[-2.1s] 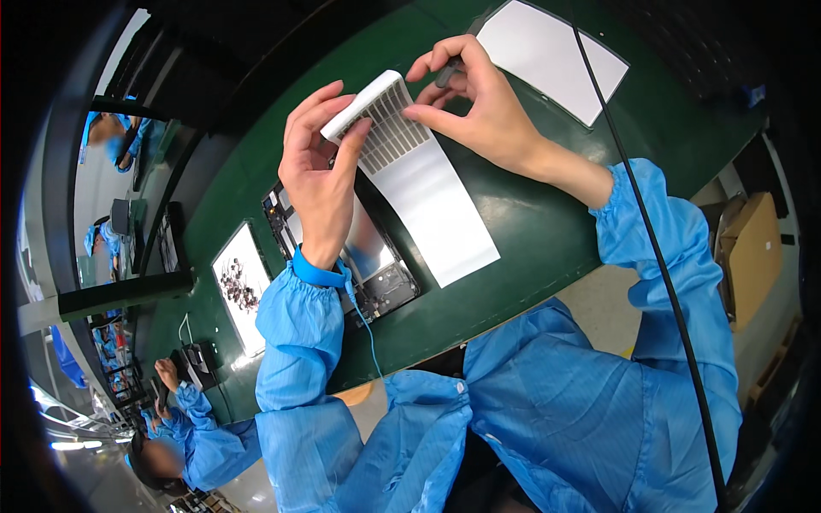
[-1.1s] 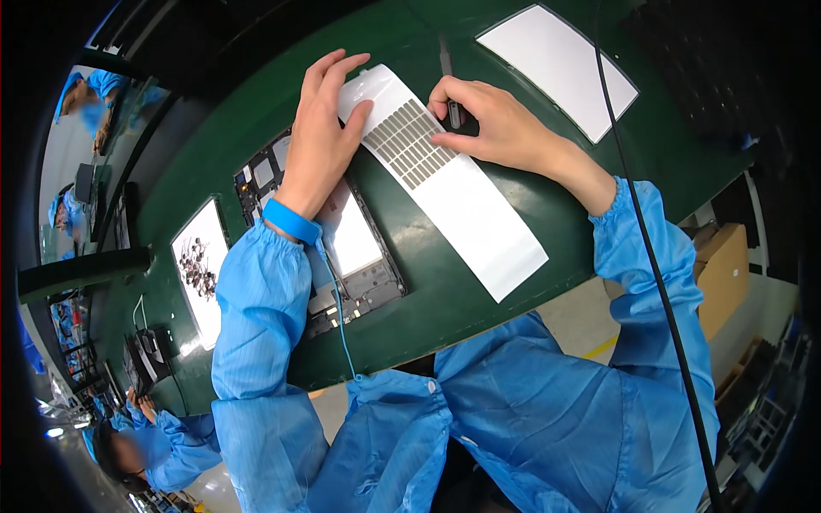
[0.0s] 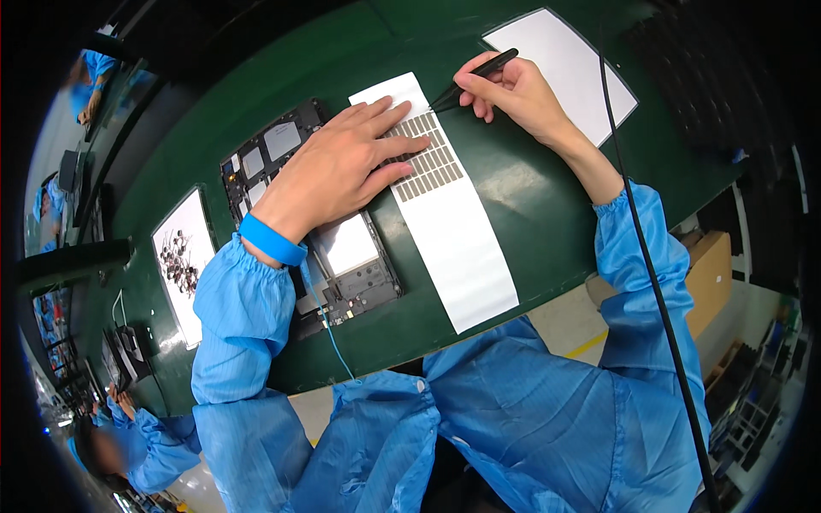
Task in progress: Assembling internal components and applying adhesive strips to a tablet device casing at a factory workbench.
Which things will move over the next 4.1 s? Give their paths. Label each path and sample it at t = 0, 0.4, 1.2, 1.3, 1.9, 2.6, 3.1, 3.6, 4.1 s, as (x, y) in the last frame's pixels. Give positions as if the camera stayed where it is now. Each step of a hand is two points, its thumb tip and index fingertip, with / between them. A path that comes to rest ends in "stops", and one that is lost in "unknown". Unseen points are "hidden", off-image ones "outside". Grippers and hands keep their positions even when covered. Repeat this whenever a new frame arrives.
black tweezers: (472, 80) (475, 75) (336, 72) (341, 64) (338, 72) (339, 68) (355, 34) (200, 88) (166, 153)
left hand: (407, 163)/(424, 138) (409, 153)/(423, 130) (281, 176)/(278, 163) (284, 173)/(281, 157) (287, 165)/(290, 145) (300, 160)/(300, 138) (250, 179)/(239, 144) (195, 237)/(188, 236) (191, 235)/(183, 234)
right hand: (461, 79)/(455, 81) (460, 76)/(456, 79) (315, 67)/(323, 76) (323, 60)/(329, 70) (318, 73)/(327, 80) (325, 70)/(328, 71) (338, 36)/(338, 30) (183, 106)/(190, 94) (152, 170)/(159, 162)

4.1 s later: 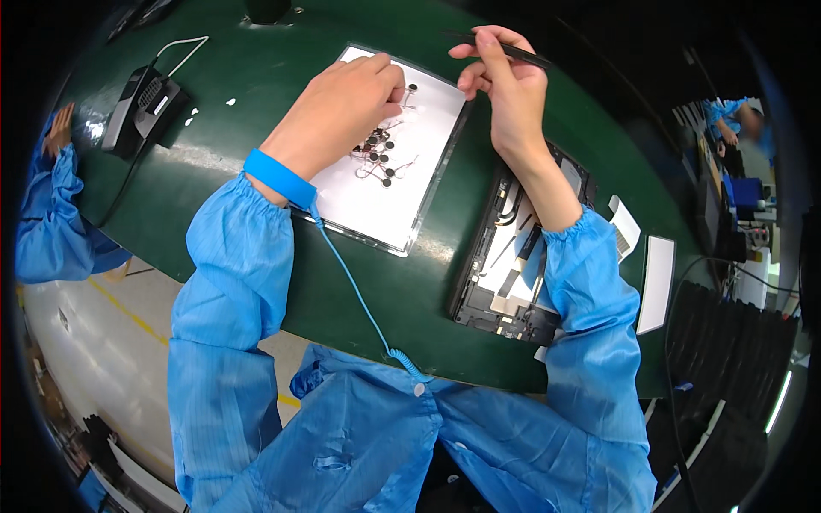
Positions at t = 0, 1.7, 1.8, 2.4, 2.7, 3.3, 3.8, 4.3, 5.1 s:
black tweezers: (507, 50) (447, 76) (446, 77) (454, 73) (452, 75) (450, 75) (543, 50) (606, 211) (589, 190)
small round wired component: hidden (405, 63) (405, 63) (414, 60) (410, 66) (410, 70) (503, 35) (579, 202) (571, 192)
left hand: (392, 103)/(388, 92) (401, 51)/(400, 41) (403, 52)/(401, 40) (404, 60)/(405, 44) (392, 68)/(394, 56) (401, 75)/(400, 67) (378, 96)/(380, 91) (568, 204)/(580, 177) (564, 197)/(564, 189)
right hand: (486, 36)/(476, 33) (410, 75)/(407, 70) (410, 75)/(405, 71) (424, 67)/(399, 69) (421, 72)/(401, 73) (422, 73)/(406, 73) (517, 40)/(502, 36) (588, 206)/(587, 198) (573, 193)/(579, 185)

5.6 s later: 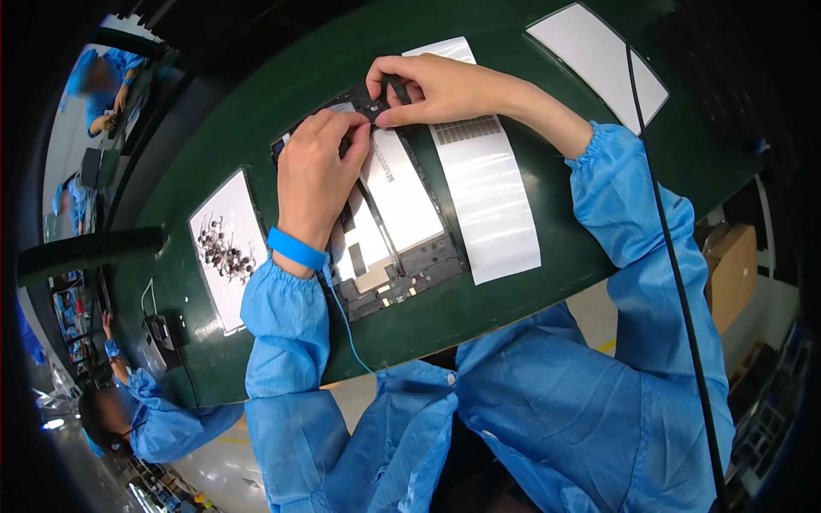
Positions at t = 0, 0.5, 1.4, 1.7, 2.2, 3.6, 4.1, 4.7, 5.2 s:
black tweezers: (396, 88) (393, 87) (400, 84) (439, 118) (377, 73) (386, 16) hidden hidden hidden
open black tablet casing: (378, 208) (378, 208) (378, 208) (378, 208) (369, 199) (283, 142) (192, 126) (147, 161) (147, 161)
left hand: (362, 131)/(359, 125) (371, 134)/(368, 127) (345, 117)/(342, 95) (323, 233)/(293, 189) (352, 236)/(309, 189) (299, 230)/(255, 191) (351, 223)/(340, 184) (178, 213)/(189, 177) unknown
right hand: (379, 120)/(382, 98) (372, 117)/(379, 95) (378, 110)/(387, 79) (414, 161)/(424, 125) (375, 107)/(364, 81) (362, 47)/(376, 21) (214, 89)/(225, 68) outside unknown

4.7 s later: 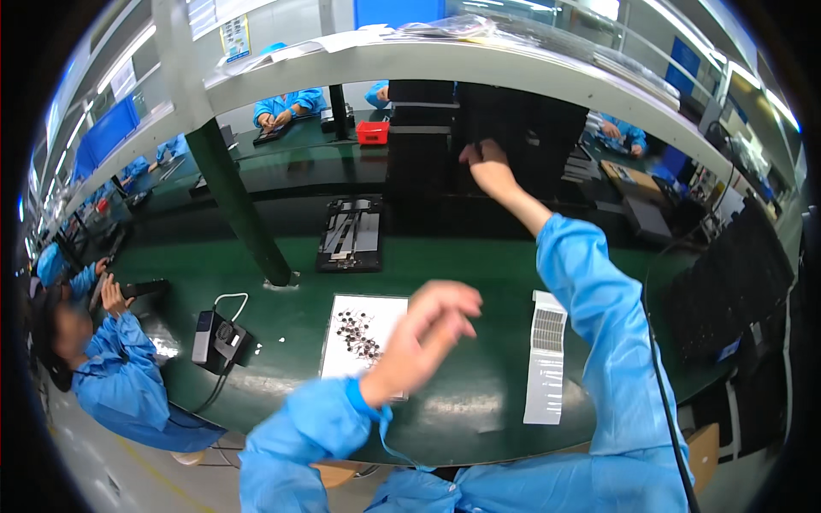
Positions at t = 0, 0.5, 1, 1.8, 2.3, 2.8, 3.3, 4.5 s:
white sheet of adhesive strips: (546, 359) (546, 359) (546, 359) (546, 359) (546, 359) (547, 358) (560, 348) (578, 349)
black tweezers: hidden hidden hidden hidden hidden (552, 401) hidden (571, 365)
stack of tablet casings with foam separators: (421, 105) (419, 126) (413, 128) (421, 136) (467, 346) (470, 370) (475, 343) (498, 358)
left hand: (457, 311)/(468, 300) (387, 83)/(387, 77) (368, 68)/(371, 65) (371, 123)/(380, 119) (418, 400)/(399, 363) (423, 415)/(406, 381) (411, 402)/(387, 371) (464, 400)/(455, 367)
right hand: (463, 146)/(461, 150) (455, 93)/(460, 103) (462, 85)/(462, 98) (472, 118)/(456, 145) (522, 402)/(507, 383) (541, 406)/(540, 391) (546, 332)/(543, 309) (564, 376)/(551, 359)

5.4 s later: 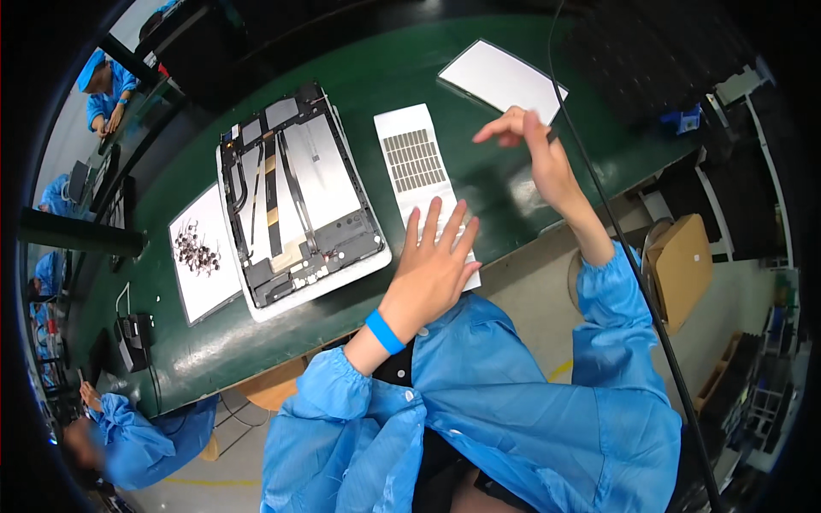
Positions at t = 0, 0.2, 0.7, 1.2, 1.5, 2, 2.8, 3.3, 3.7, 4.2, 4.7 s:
black tweezers: (544, 133) (479, 110) (454, 122) (446, 125) (455, 104) (379, 58) (283, 80) (283, 81) (281, 76) (457, 78) (431, 92)
left hand: (467, 261)/(474, 222) (473, 258)/(476, 207) (451, 221)/(438, 181) (450, 219)/(436, 182) (439, 200)/(430, 166) (359, 311)/(384, 282) (237, 148)/(236, 130) (237, 155)/(253, 136) (233, 160)/(254, 137) (271, 104)/(297, 92) (372, 155)/(390, 147)
right hand: (526, 115)/(484, 131) (476, 73)/(445, 118) (436, 136)/(431, 129) (430, 140)/(425, 138) (440, 112)/(434, 116) (381, 37)/(363, 55) (262, 86)/(277, 94) (262, 90)/(274, 95) (262, 87)/(270, 91) (434, 76)/(427, 76) (417, 95)/(415, 101)

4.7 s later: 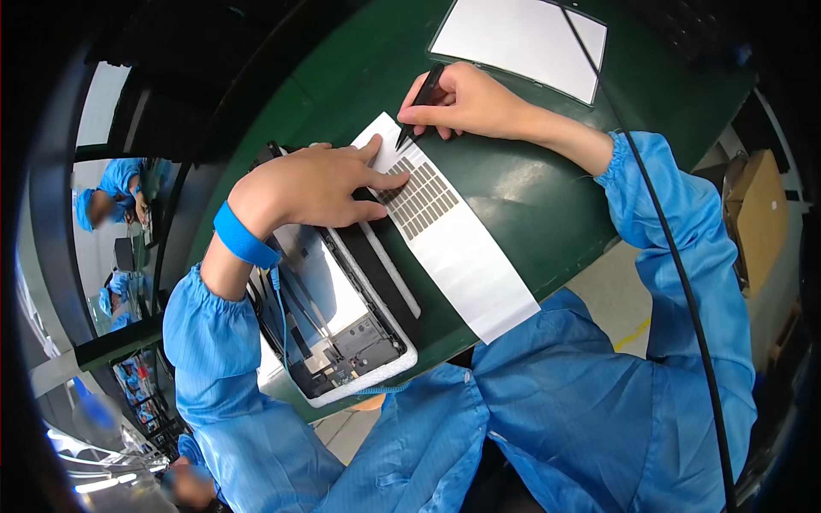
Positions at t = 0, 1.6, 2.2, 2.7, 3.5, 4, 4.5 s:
black tweezers: (421, 103) (298, 131) (296, 136) (295, 131) (162, 260) (220, 273) (229, 272)
left hand: (377, 206)/(398, 180) (260, 225)/(268, 204) (265, 236)/(283, 210) (273, 230)/(291, 200) (257, 297)/(252, 293) (250, 296)/(246, 296) (252, 303)/(250, 303)
right hand: (403, 116)/(406, 117) (278, 134)/(295, 141) (273, 142)/(294, 148) (280, 141)/(290, 136) (165, 277)/(169, 273) (222, 289)/(224, 283) (233, 283)/(233, 280)

